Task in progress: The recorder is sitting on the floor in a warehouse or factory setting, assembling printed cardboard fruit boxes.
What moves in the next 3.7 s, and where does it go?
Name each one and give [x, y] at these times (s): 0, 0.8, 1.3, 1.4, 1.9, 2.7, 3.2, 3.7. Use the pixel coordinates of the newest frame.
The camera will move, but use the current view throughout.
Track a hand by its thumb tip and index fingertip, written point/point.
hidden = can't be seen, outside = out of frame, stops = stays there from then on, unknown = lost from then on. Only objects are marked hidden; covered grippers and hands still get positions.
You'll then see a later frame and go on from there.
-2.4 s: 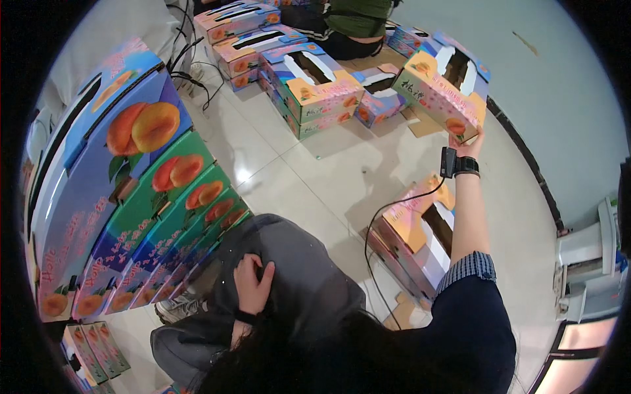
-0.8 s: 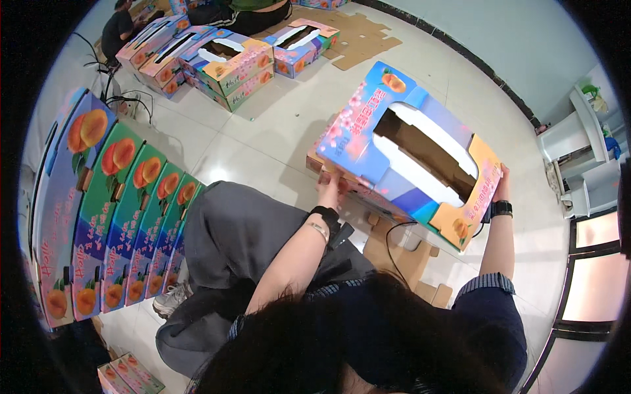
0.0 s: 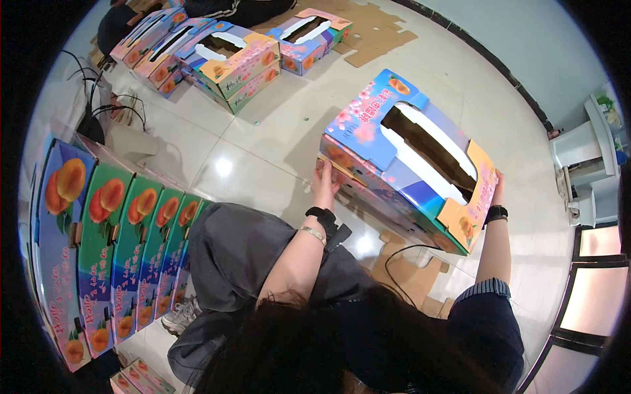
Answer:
peach-print cardboard box: [414, 160] [326, 124] stops
peach-print cardboard box: [308, 39] [308, 39] [308, 39] [308, 39] [307, 36] [316, 41] [317, 44] [327, 48]
left hand: [325, 162]/[325, 163] [327, 165]/[307, 161] [338, 175]/[319, 163] [340, 180]/[322, 169] [343, 169]/[327, 164] [356, 174]/[338, 165] [363, 180]/[343, 166] [365, 178]/[344, 164]
right hand: [498, 170]/[482, 166] [416, 12]/[378, 33] [317, 54]/[321, 56] [311, 58]/[316, 62] [305, 64]/[316, 68] [316, 67]/[315, 56] [313, 73]/[318, 53] [344, 69]/[343, 45]

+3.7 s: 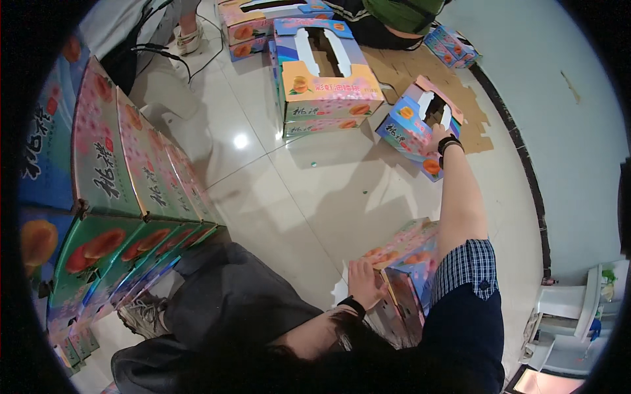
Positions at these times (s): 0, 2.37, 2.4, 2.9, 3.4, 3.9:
peach-print cardboard box: [422, 125] [470, 333] [471, 334] [470, 314] [476, 309] [476, 309]
left hand: [386, 284]/[375, 261] [379, 281]/[388, 249] [380, 281]/[389, 250] [380, 281]/[384, 254] [306, 254]/[314, 244] [260, 241]/[268, 237]
right hand: [424, 157]/[437, 130] [492, 361]/[517, 339] [494, 362]/[518, 337] [489, 369]/[500, 351] [370, 339]/[362, 345] [296, 98]/[326, 80]

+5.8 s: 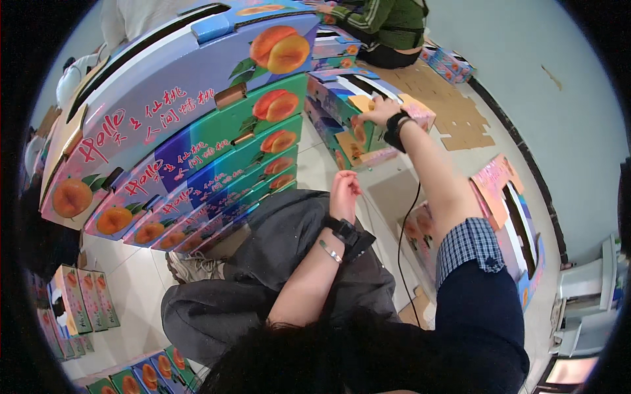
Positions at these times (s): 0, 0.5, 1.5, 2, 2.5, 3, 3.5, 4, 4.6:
peach-print cardboard box: [367, 103] [452, 78] [526, 231] [522, 228] [532, 234] [527, 221] stops
peach-print cardboard box: [345, 153] [345, 153] [345, 153] [345, 153] [345, 153] [345, 153] [355, 123] [360, 124] [374, 91]
right hand: [356, 121]/[377, 104] [497, 127]/[499, 83] [543, 310]/[558, 271] [538, 307]/[555, 270] [509, 203]/[536, 185] [455, 189]/[477, 160] [364, 144]/[379, 150] [371, 135]/[383, 144] [422, 78]/[421, 67]

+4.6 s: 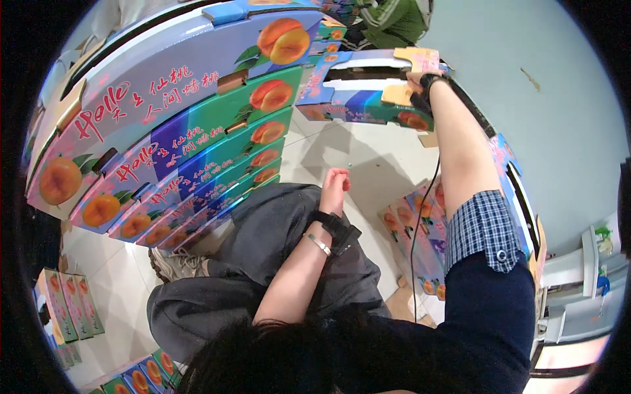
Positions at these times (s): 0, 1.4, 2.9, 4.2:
peach-print cardboard box: [367, 87] [555, 220] [555, 242] hidden
peach-print cardboard box: [158, 89] [158, 89] [158, 89] [162, 67]
left hand: [342, 176]/[346, 173] [511, 141]/[495, 102] [168, 149]/[162, 124] [43, 144]/[62, 128]
right hand: [414, 77]/[413, 67] [577, 254]/[571, 269] [462, 243]/[448, 243] [319, 0]/[299, 10]

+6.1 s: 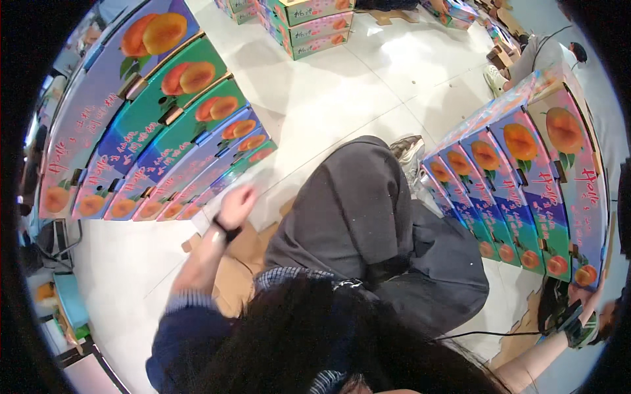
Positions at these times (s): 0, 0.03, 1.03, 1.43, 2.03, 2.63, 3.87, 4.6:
peach-print cardboard box: [582, 182] [583, 184] [592, 214] [593, 204] [587, 195] [585, 189] [572, 195] [331, 219]
stack of peach-print boxes: [148, 133] [148, 133] [161, 118] [155, 124] [196, 86] [276, 40] [254, 53] [250, 95]
left hand: [257, 196]/[254, 198] [236, 209]/[236, 213] [167, 199]/[167, 193] [170, 192]/[173, 185] [169, 157]/[175, 152] [194, 109]/[201, 106] [270, 165]/[237, 159] [222, 175]/[229, 163]
right hand: [601, 276]/[596, 268] [600, 275]/[595, 268] [598, 295]/[599, 286] [596, 297]/[598, 288] [597, 294]/[595, 283] [596, 298]/[591, 285] [560, 369]/[562, 352] [482, 382]/[479, 360]

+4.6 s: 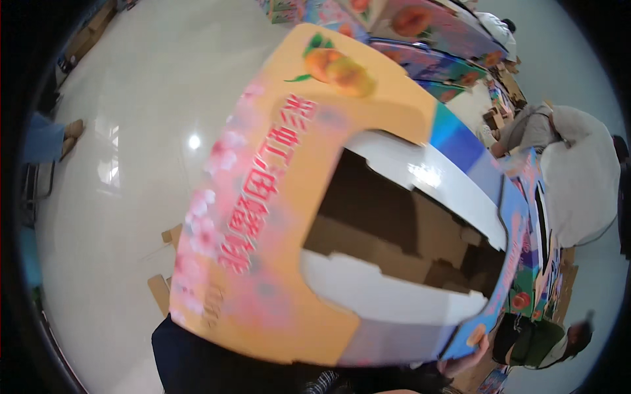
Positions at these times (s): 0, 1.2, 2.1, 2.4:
peach-print cardboard box: [355, 212] [224, 145] [257, 132] [257, 132]
stack of peach-print boxes: [414, 39] [414, 39] [414, 39] [388, 118]
left hand: [283, 140]/[281, 137] [171, 188]/[180, 187] [225, 55]/[231, 58] [269, 72]/[273, 77]
right hand: [486, 341]/[479, 325] [372, 193]/[362, 181] [352, 154]/[343, 153] [306, 147]/[313, 135]

